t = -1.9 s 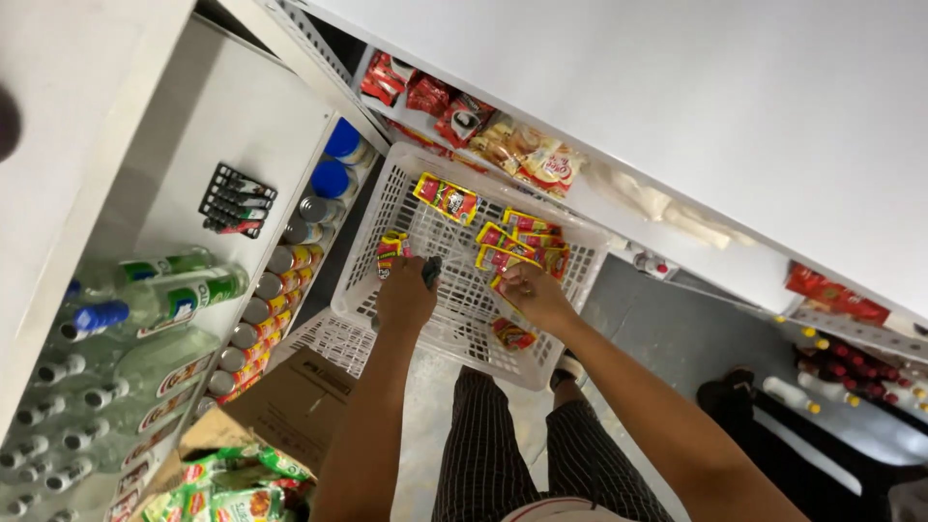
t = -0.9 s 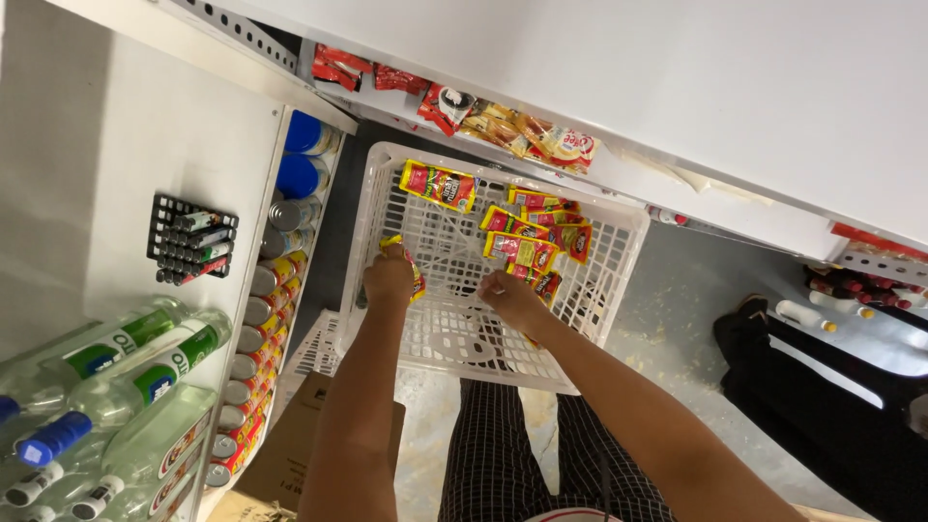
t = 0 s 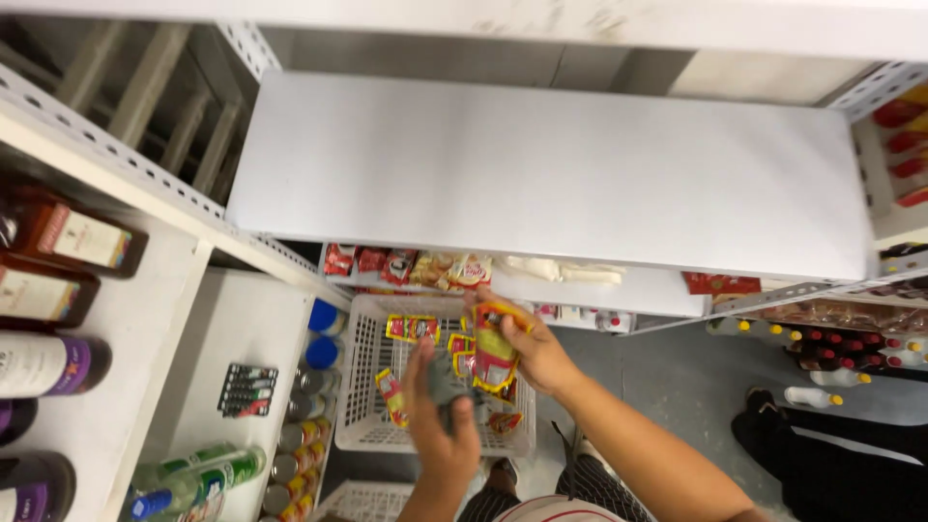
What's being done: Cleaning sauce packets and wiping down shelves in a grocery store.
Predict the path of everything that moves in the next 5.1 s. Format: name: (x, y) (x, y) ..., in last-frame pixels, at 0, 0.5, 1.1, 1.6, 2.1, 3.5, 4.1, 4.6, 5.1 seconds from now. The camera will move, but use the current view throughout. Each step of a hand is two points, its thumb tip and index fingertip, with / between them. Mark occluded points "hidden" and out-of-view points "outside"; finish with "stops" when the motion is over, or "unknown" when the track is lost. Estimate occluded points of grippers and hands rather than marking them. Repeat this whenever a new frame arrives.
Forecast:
gray cleaning cloth: (448, 391) (553, 270) (594, 324) (567, 397) (620, 324) outside hidden hidden outside
red and yellow soy sauce pouch: (494, 345) (640, 432) (696, 297) (763, 395) (701, 332) outside outside outside outside
left hand: (464, 388)/(433, 348) (575, 284)/(546, 228) (607, 340)/(582, 277) (581, 352)/(602, 313) (637, 348)/(580, 235) outside unknown
right hand: (503, 319)/(481, 293) (593, 313)/(527, 312) (712, 241)/(662, 186) (726, 270)/(631, 200) (718, 258)/(623, 197) outside outside outside outside

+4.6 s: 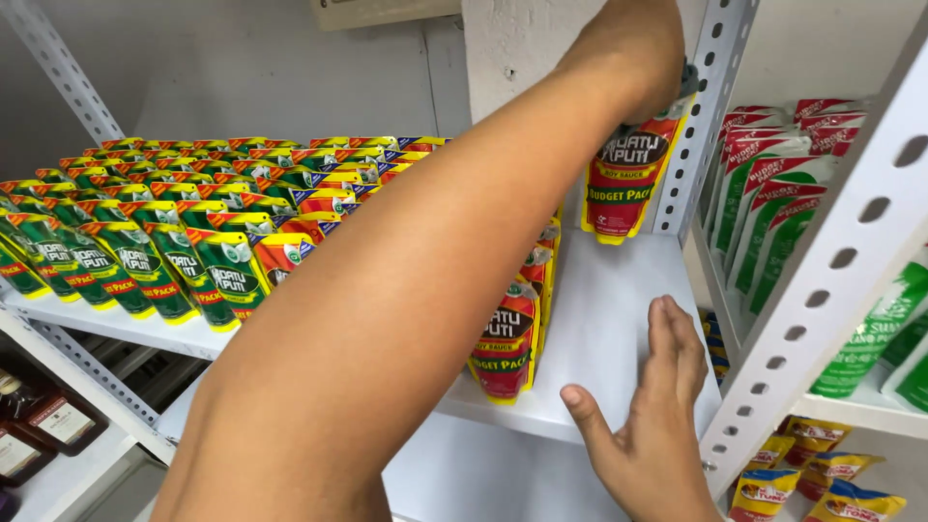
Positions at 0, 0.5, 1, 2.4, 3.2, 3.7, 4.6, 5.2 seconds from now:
gray cleaning cloth: (686, 80) (656, 117) (634, 141) (482, 245) outside outside outside outside
red and yellow soy sauce pouch: (628, 174) (611, 182) (597, 196) (521, 222) hidden hidden hidden hidden
left hand: (651, 79)/(654, 58) (639, 105)/(638, 92) (614, 136)/(611, 123) (437, 244)/(453, 207) outside outside outside outside
right hand: (567, 387)/(665, 304) (559, 408)/(654, 317) (556, 419)/(651, 322) outside/(544, 449) outside outside outside outside

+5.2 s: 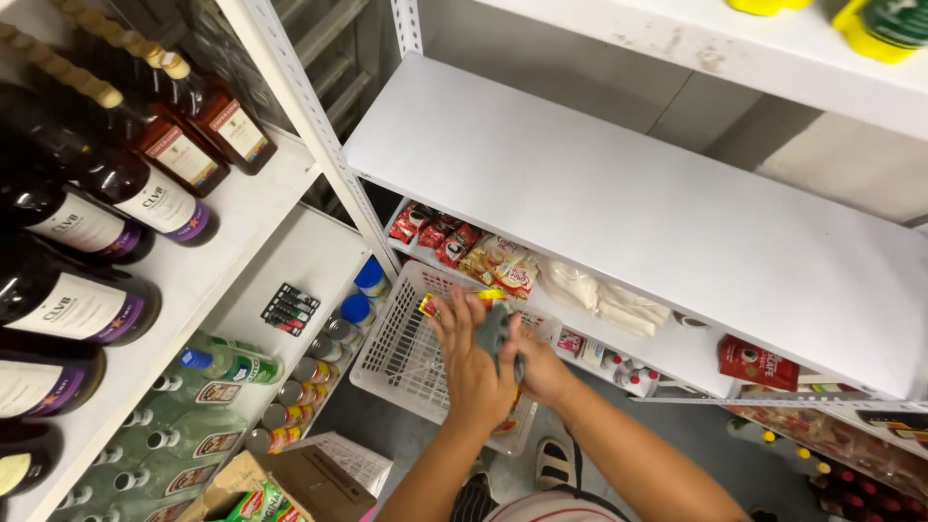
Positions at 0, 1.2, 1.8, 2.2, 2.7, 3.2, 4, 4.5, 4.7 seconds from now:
gray cleaning cloth: (496, 334) (473, 259) (528, 279) (519, 318) (441, 311) (525, 266) (548, 235) (440, 233) (534, 271)
red and yellow soy sauce pouch: (494, 302) (502, 367) (536, 286) (538, 260) (549, 276) (537, 341) (527, 343) (556, 316) (570, 309)
left hand: (510, 346)/(474, 298) (493, 258)/(464, 221) (549, 287)/(507, 232) (549, 323)/(509, 281) (471, 313)/(468, 299) (554, 273)/(510, 211) (567, 247)/(537, 202) (478, 240)/(464, 219) (571, 298)/(525, 225)
right hand: (519, 318)/(476, 321) (515, 327)/(475, 321) (535, 283)/(489, 270) (568, 239)/(556, 202) (590, 244)/(531, 220) (590, 286)/(504, 264) (561, 285)/(508, 288) (612, 273)/(548, 230) (629, 272)/(578, 216)

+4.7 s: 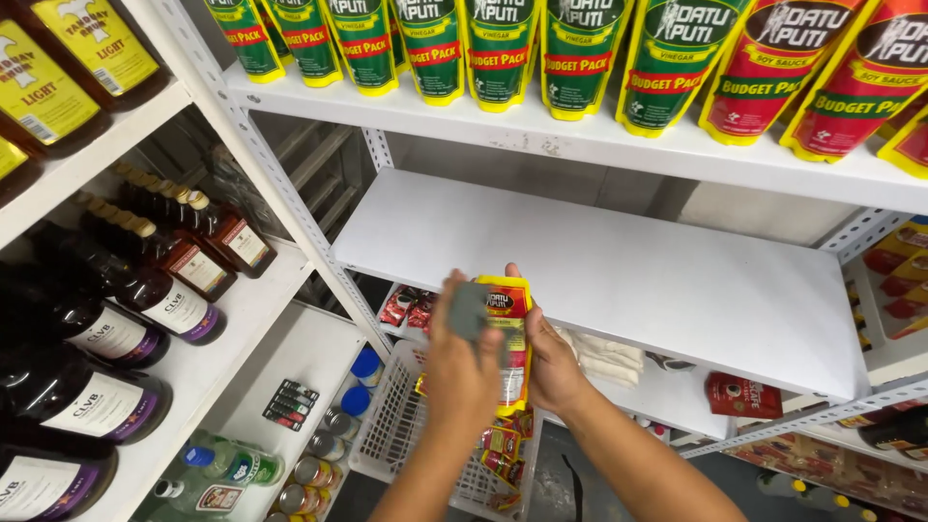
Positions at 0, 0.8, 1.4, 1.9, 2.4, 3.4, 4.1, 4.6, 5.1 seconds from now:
gray cleaning cloth: (467, 312) (576, 369) (706, 376) (878, 369) outside outside outside outside outside
red and yellow soy sauce pouch: (506, 342) (640, 365) (722, 424) outside outside hidden outside outside outside
left hand: (488, 324)/(462, 280) (603, 373)/(611, 356) (694, 390)/(721, 341) (853, 388)/(861, 353) outside outside outside outside outside
right hand: (542, 304)/(507, 269) (648, 310)/(625, 303) (700, 354)/(673, 356) (918, 380)/(843, 395) outside outside outside outside outside

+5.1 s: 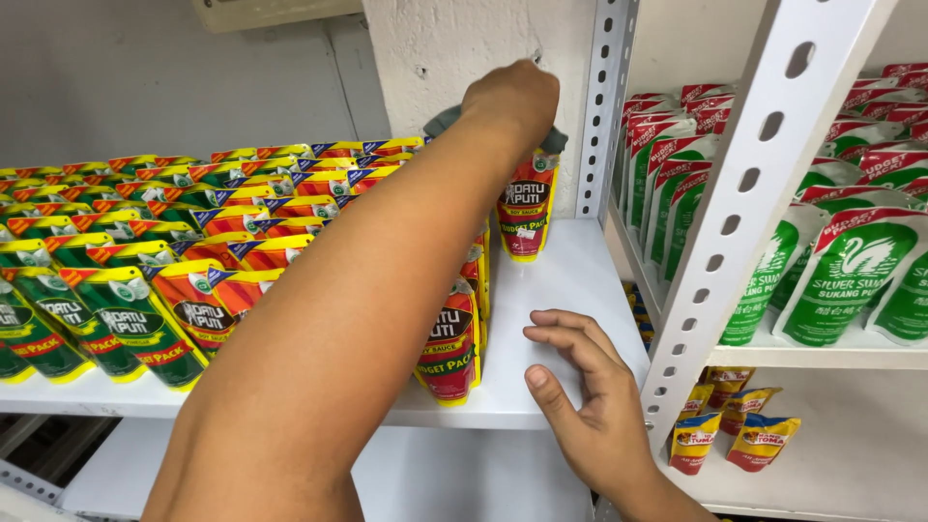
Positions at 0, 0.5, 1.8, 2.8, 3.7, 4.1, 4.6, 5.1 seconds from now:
gray cleaning cloth: (550, 141) hidden outside outside outside outside outside outside
red and yellow soy sauce pouch: (526, 204) (483, 232) hidden hidden hidden hidden hidden hidden
right hand: (529, 368)/(526, 339) (454, 516)/(438, 477) outside outside outside outside outside/(162, 501) outside/(178, 508)

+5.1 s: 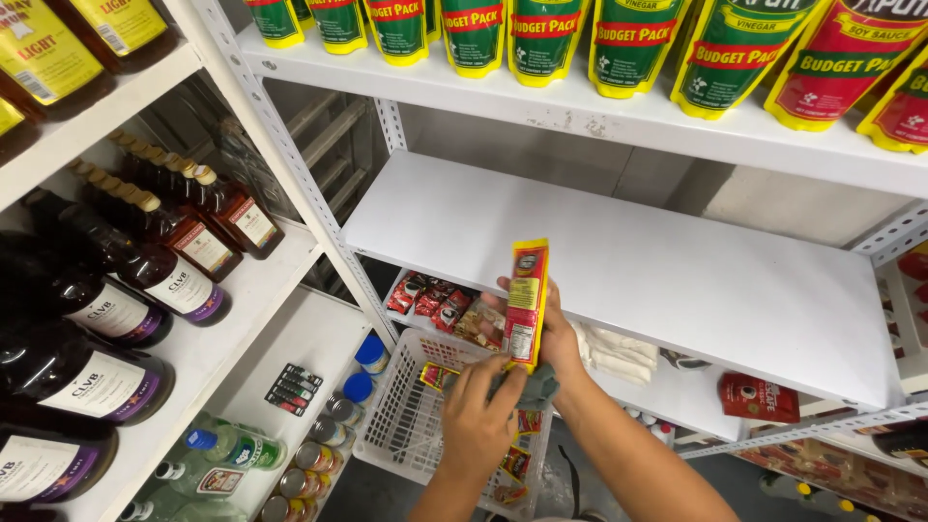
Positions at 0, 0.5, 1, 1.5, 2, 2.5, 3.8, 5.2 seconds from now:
gray cleaning cloth: (534, 386) (534, 363) (471, 280) (472, 293) (559, 293) (871, 291) outside outside
red and yellow soy sauce pouch: (525, 306) (482, 311) (504, 372) (533, 334) (595, 343) (840, 343) outside outside
left hand: (506, 391)/(513, 364) (523, 362)/(494, 315) (469, 277)/(445, 236) (492, 297)/(478, 283) (585, 301)/(583, 298) (850, 307)/(880, 263) outside outside
right hand: (560, 287)/(530, 266) (549, 318)/(492, 303) (504, 399)/(488, 324) (526, 366)/(524, 301) (609, 338)/(637, 290) (844, 325)/(814, 318) outside outside

